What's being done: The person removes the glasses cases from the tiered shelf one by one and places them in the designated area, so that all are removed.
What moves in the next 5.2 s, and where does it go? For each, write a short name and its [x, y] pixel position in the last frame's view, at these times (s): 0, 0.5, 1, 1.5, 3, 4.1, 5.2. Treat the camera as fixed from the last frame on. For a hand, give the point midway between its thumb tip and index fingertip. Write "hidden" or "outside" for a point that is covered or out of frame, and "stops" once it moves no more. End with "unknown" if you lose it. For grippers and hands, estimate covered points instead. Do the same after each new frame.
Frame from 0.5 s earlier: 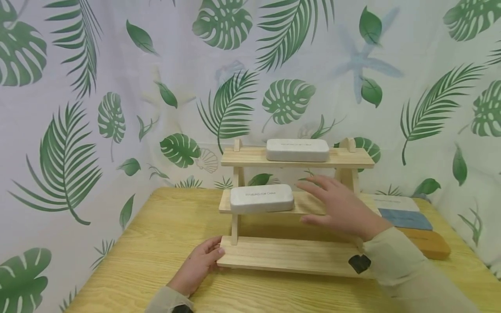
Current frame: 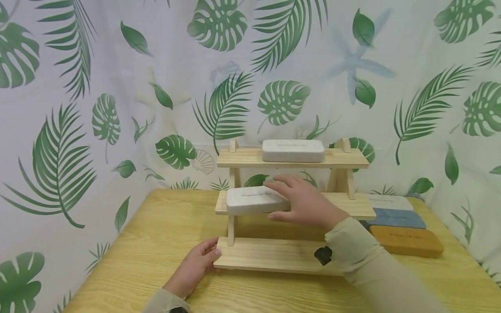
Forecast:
white glasses case: [258, 200] [257, 200] [256, 200] [257, 200] [269, 212] [279, 217] [303, 220]
right hand: [273, 197] [258, 195] [252, 197] [253, 198] [266, 209] [275, 214] [295, 217]

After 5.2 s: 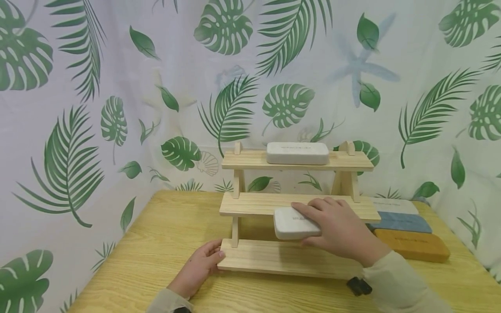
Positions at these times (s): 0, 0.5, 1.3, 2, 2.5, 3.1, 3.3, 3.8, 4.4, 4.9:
white glasses case: [307, 222] [320, 223] [349, 225] [386, 229] [404, 240] [415, 258] [415, 260] [418, 264] [417, 266] [411, 265]
right hand: [299, 219] [312, 220] [343, 222] [378, 229] [397, 238] [405, 253] [405, 256] [405, 258] [401, 255] [395, 239]

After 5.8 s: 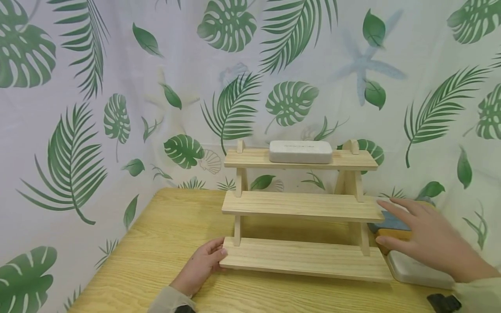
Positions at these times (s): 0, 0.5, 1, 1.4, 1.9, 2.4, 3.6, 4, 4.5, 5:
white glasses case: [301, 151] [301, 151] [301, 151] [301, 151] [301, 151] [301, 151] [299, 151] [300, 153] [305, 156] [323, 161]
right hand: [374, 214] [364, 204] [349, 190] [340, 179] [327, 164] [312, 155] [297, 153] [296, 156] [301, 159] [320, 164]

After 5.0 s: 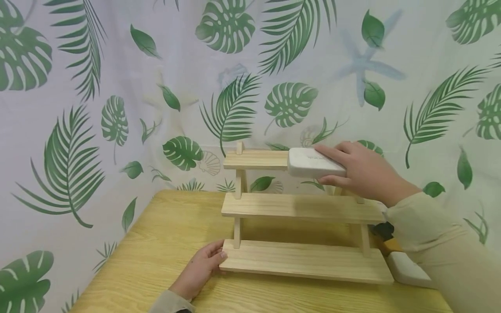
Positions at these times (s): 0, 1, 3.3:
white glasses case: [323, 163] [387, 222] [443, 298]
right hand: [320, 165] [375, 216] [418, 281]

